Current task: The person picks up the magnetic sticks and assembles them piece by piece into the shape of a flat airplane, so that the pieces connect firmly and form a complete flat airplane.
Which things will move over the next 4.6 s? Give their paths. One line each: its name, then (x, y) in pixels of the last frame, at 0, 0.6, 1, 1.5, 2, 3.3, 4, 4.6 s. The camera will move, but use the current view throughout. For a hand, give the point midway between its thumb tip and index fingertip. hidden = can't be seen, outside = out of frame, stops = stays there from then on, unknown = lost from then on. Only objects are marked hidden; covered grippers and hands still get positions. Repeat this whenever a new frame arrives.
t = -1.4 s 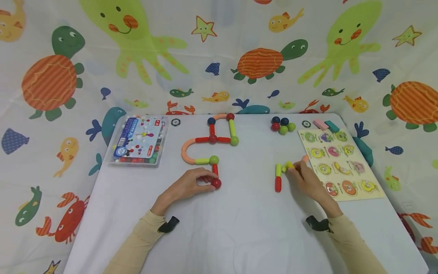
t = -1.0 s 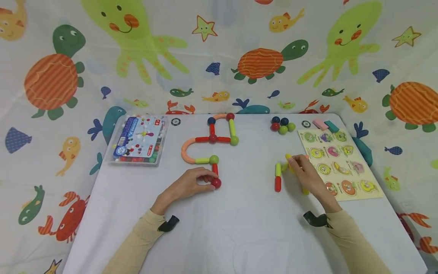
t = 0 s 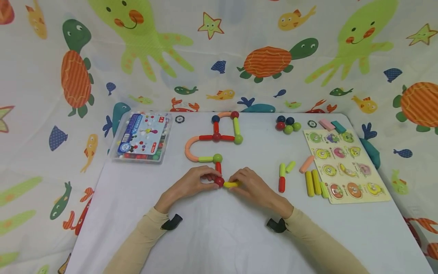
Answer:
green magnetic ball: (288, 129) (288, 129) (288, 129) (288, 129) (289, 130) (264, 151) (244, 176) (243, 180)
left hand: (215, 184) (215, 183) (215, 183) (225, 181) (234, 187) (233, 189) stops
right hand: (226, 188) (225, 190) (228, 188) (273, 139) (287, 127) (261, 150) (240, 178) (239, 181)

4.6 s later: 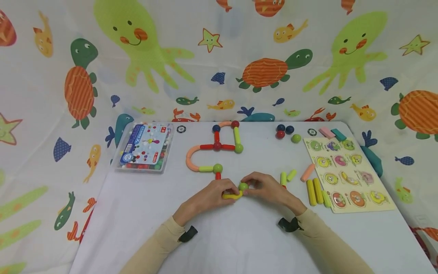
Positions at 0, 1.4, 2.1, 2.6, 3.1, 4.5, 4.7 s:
straight peach magnetic stick: (307, 172) (306, 174) (299, 157) (254, 161) (244, 168) (242, 174) (242, 174)
left hand: (233, 199) (232, 190) (233, 190) (235, 192) (235, 194) (238, 183) (238, 183)
right hand: (239, 189) (308, 166) (295, 154) (250, 156) (239, 162) (238, 168) (238, 168)

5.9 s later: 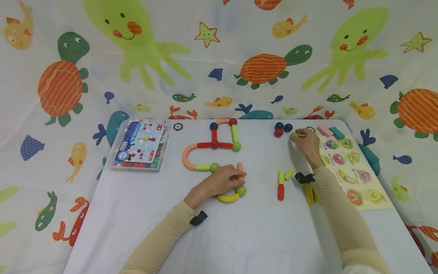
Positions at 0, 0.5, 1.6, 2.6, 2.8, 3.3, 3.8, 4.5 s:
green magnetic ball: (294, 136) (296, 138) (240, 157) stops
short lime magnetic stick: (289, 174) (289, 174) (289, 174) (289, 174) (289, 174) (289, 174) (290, 174) (279, 160)
left hand: (241, 181) (241, 182) (241, 182) (215, 166) stops
right hand: (291, 134) (294, 136) (237, 156) (236, 159) (244, 153) (287, 158) (286, 175) (274, 162)

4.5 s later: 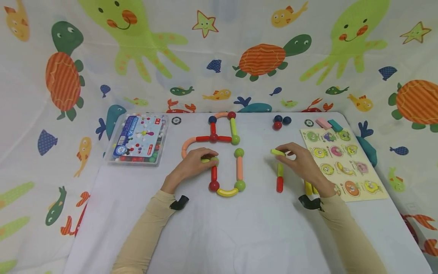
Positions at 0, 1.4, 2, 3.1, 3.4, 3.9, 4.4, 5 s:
short lime magnetic stick: (278, 153) (225, 160) stops
long yellow magnetic stick: (315, 187) (315, 187) (315, 187) (315, 187) (315, 187) (315, 187) (315, 181) (310, 167)
right hand: (273, 155) (220, 163) (232, 153) (230, 159) (244, 149) (309, 153) (313, 178) (306, 166)

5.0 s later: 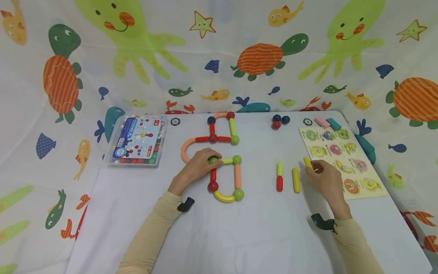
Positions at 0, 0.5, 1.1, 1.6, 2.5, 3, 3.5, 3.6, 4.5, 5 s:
long yellow magnetic stick: (309, 166) (266, 139) (249, 144) stops
long yellow magnetic stick: (296, 180) (296, 180) (296, 180) (296, 180) (296, 180) (301, 186) (305, 175) (302, 169) (249, 156) (249, 156)
right hand: (305, 165) (261, 140) (245, 144) (243, 144) (294, 169) (293, 187) (296, 175) (293, 170) (245, 158) (244, 159)

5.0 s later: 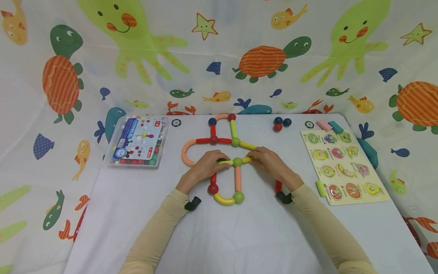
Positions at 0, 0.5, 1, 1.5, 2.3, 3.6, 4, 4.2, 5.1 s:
red magnetic ball: (277, 127) (277, 127) (277, 127) (278, 129) (269, 148) (266, 152) stops
left hand: (226, 165) (226, 166) (226, 166) (226, 166) (226, 165) (244, 162) (245, 152) (246, 146) (245, 145)
right hand: (245, 161) (262, 139) (280, 120) (277, 127) (266, 148) (263, 153) (263, 153) (262, 153) (267, 150)

